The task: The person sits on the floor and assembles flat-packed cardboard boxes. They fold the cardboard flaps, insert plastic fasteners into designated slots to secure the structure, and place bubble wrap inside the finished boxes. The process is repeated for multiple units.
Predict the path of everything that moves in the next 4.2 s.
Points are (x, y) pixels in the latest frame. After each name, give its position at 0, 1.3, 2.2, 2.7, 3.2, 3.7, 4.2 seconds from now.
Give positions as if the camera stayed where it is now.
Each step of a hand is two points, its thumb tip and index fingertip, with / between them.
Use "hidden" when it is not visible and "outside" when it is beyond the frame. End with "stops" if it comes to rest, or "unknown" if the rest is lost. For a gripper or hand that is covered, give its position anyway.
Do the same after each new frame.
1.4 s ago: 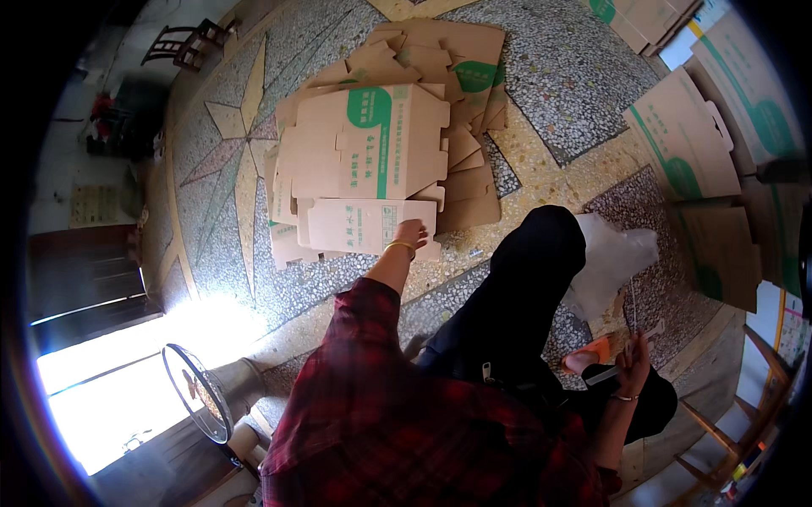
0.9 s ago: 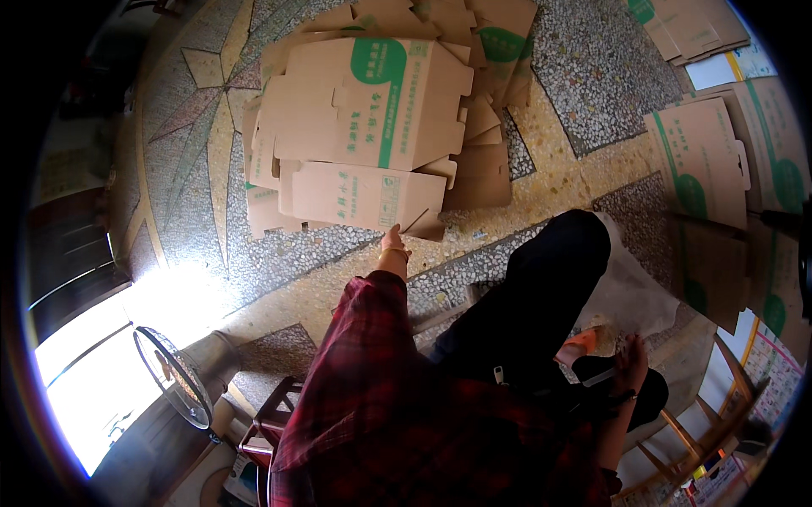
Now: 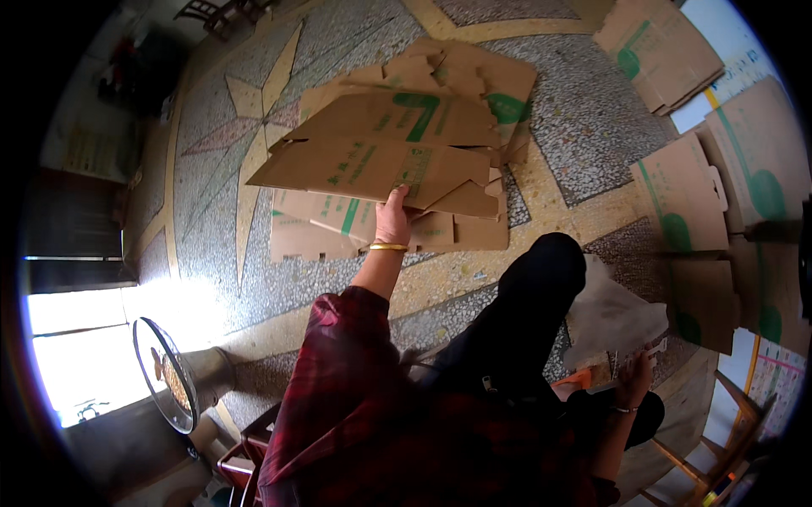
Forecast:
brown cardboard box with green print: (381, 152) (662, 344) (659, 285) (683, 279) (716, 268) (688, 269) (679, 260)
white plastic fastener plate with looped ends: hidden hidden (714, 385) (730, 420) (748, 428) hidden hidden
left hand: (401, 188)/(403, 178) (523, 320)/(557, 323) (520, 345)/(547, 334) (513, 213)/(498, 184) (526, 175)/(525, 157) (521, 184)/(532, 175) (520, 198)/(531, 179)
right hand: (648, 353)/(645, 345) (706, 403)/(692, 395) (688, 385)/(694, 368) (707, 416)/(720, 389) (726, 421)/(737, 398) (719, 395)/(726, 378) (710, 381)/(715, 366)

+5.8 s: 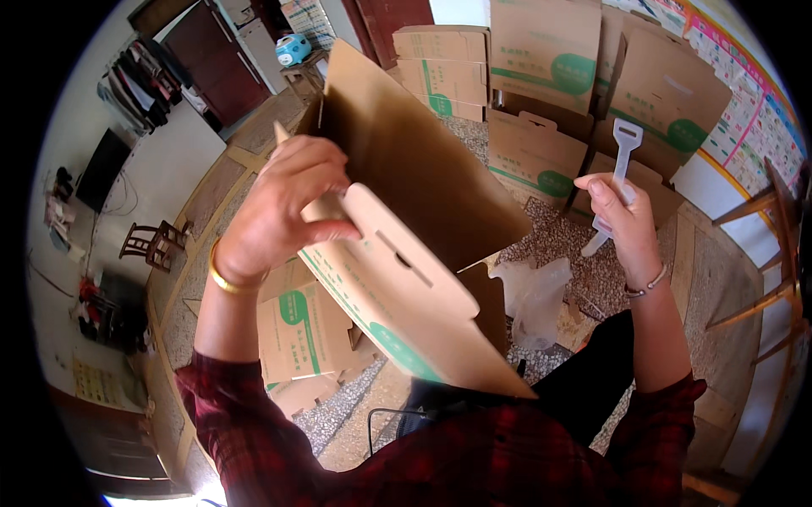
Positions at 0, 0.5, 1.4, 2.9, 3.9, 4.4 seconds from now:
brown cardboard box with green print: (400, 234) (390, 235) (398, 136) (331, 141) (427, 161) (438, 185)
white plastic fastener plate with looped ends: (618, 177) (613, 165) (602, 142) (488, 240) (456, 244) (526, 213)
white plastic handle strap: (604, 233) (517, 268) (596, 191) (506, 276) (475, 293) (526, 281)
left hand: (354, 234)/(339, 187) (348, 279)/(332, 236) (277, 184)/(259, 151) (263, 193)/(275, 166) (347, 306)/(362, 268) (376, 292)/(394, 238)
right hand: (582, 200)/(571, 199) (486, 263)/(490, 252) (559, 161)/(577, 185) (476, 258)/(464, 239) (461, 275)/(462, 204) (500, 248)/(482, 211)

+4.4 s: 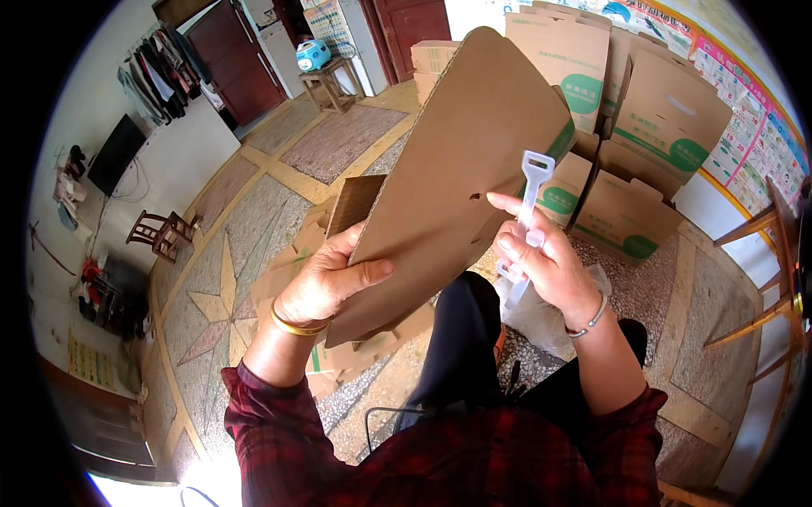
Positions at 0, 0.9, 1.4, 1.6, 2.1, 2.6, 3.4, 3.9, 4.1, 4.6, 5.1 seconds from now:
brown cardboard box with green print: (450, 184) (440, 192) (478, 191) (469, 191) (446, 218) (443, 214) (452, 217) (458, 222) (465, 225) (464, 236) (471, 239)
white plastic fastener plate with looped ends: (525, 213) (526, 258) (442, 246) (432, 255) (415, 241) (404, 246) (407, 256) (410, 266) (411, 271) (428, 280) (442, 284)
white plastic handle strap: (524, 273) (560, 279) (476, 271) (458, 260) (499, 284) (503, 277) (502, 257) (484, 244) (487, 238) (490, 244) (496, 258)
left hand: (391, 273)/(409, 228) (387, 244)/(396, 190) (431, 253)/(439, 207) (432, 253)/(444, 235) (418, 236)/(420, 223) (408, 241)/(410, 232) (409, 253)/(411, 245) (414, 266)/(414, 258) (416, 272)/(416, 266) (434, 286)/(428, 289) (445, 299)/(459, 268)
right hand: (502, 242)/(487, 210) (532, 278)/(522, 276) (443, 253)/(439, 264) (434, 259)/(436, 267) (489, 270)/(477, 235) (497, 256)/(482, 239) (501, 249)/(502, 254) (484, 254)/(504, 264) (489, 249)/(502, 252) (499, 249)/(509, 255) (500, 264)/(505, 264)

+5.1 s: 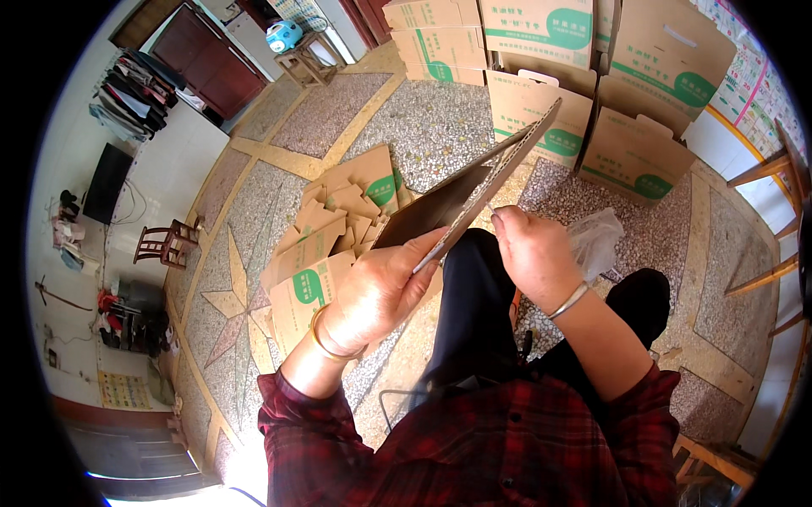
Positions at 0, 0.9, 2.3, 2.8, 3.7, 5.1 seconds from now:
brown cardboard box with green print: (457, 196) (513, 264) (515, 246) (505, 244) (491, 238) (493, 246)
white plastic fastener plate with looped ends: (429, 253) (521, 381) (502, 231) (509, 228) (507, 255) (497, 250)
white plastic handle strap: (494, 213) hidden hidden (521, 227) hidden hidden
left hand: (435, 270)/(446, 232) (496, 363)/(520, 319) (487, 240)/(506, 220) (491, 242)/(505, 224) (511, 251)/(513, 243) (488, 257)/(484, 254)

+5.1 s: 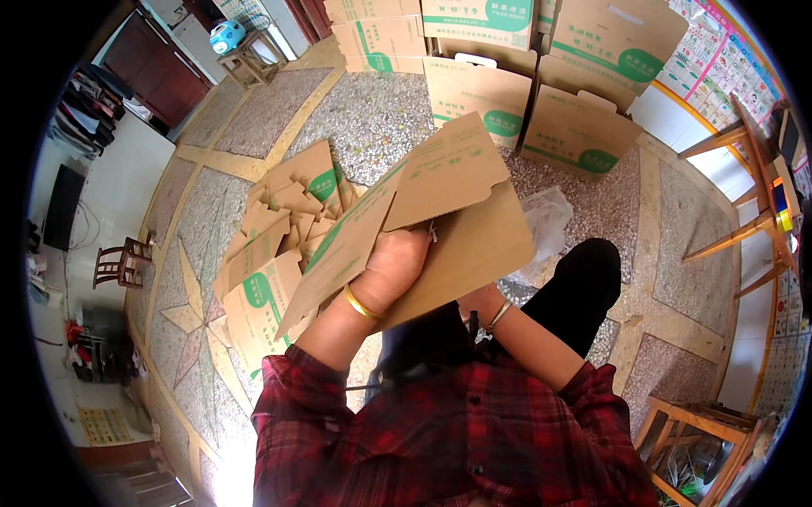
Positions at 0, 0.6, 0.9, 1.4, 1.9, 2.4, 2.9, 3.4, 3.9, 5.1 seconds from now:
brown cardboard box with green print: (425, 228) (418, 231) (423, 232) (423, 218) (417, 236) (414, 228) (360, 159) (422, 151) (471, 205) (470, 214)
white plastic fastener plate with looped ends: (430, 232) (417, 241) (419, 240) (419, 213) (424, 241) (436, 234) hidden hidden hidden hidden
white plastic handle strap: hidden hidden hidden hidden (444, 220) (456, 208) (458, 159) (530, 182) (518, 225) (522, 232)
left hand: (422, 240)/(418, 238) (404, 268)/(412, 250) (402, 262)/(410, 243) (411, 233)/(421, 213) (389, 270)/(395, 254) (403, 266)/(409, 253) (372, 168)/(393, 168) (416, 188)/(442, 183) (483, 234)/(507, 247) (486, 234)/(502, 239)
right hand: (426, 266)/(422, 243) (430, 281)/(424, 258) (425, 275)/(423, 252) (437, 240)/(430, 246) (459, 246)/(456, 241) (438, 267)/(430, 259) (443, 177)/(417, 162) (503, 229)/(479, 187) (510, 263)/(499, 242) (533, 258)/(517, 232)

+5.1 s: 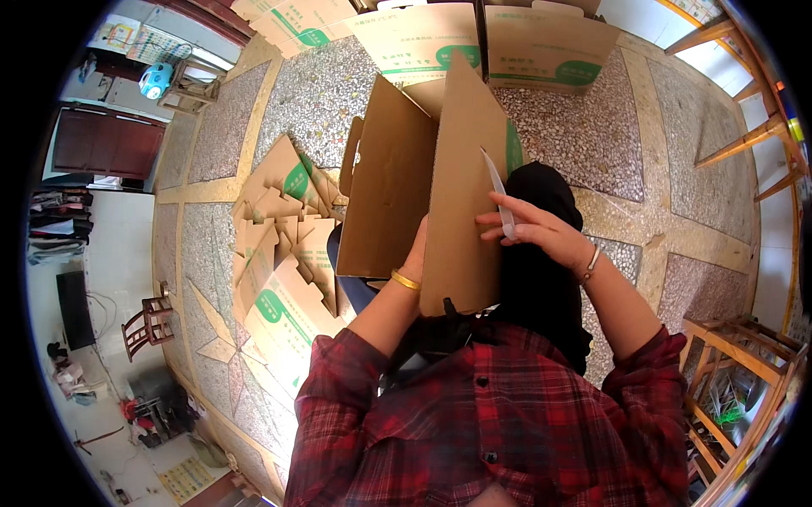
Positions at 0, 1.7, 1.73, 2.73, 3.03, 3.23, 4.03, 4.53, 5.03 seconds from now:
brown cardboard box with green print: (431, 190) (430, 202) (430, 202) (430, 203) (437, 199) (461, 201) (514, 215) (540, 230) (552, 230)
white plastic fastener plate with looped ends: hidden hidden hidden hidden hidden hidden (547, 254) (582, 226) (580, 241)
white plastic handle strap: (499, 196) (498, 190) (499, 190) (489, 189) (502, 194) (528, 200) hidden hidden hidden
left hand: (458, 207)/(479, 206) (471, 230)/(479, 227) (472, 232)/(478, 228) (455, 217)/(480, 213) (478, 222)/(495, 222) (507, 235)/(514, 234) (544, 244)/(547, 249) (563, 263)/(567, 270) (554, 255)/(557, 249)
right hand: (517, 229)/(493, 197) (492, 234)/(503, 233) (491, 234)/(502, 233) (492, 235)/(489, 231) (497, 237)/(499, 231) (519, 243)/(520, 238) (553, 247)/(563, 234) (566, 274)/(575, 267) (575, 268)/(583, 265)

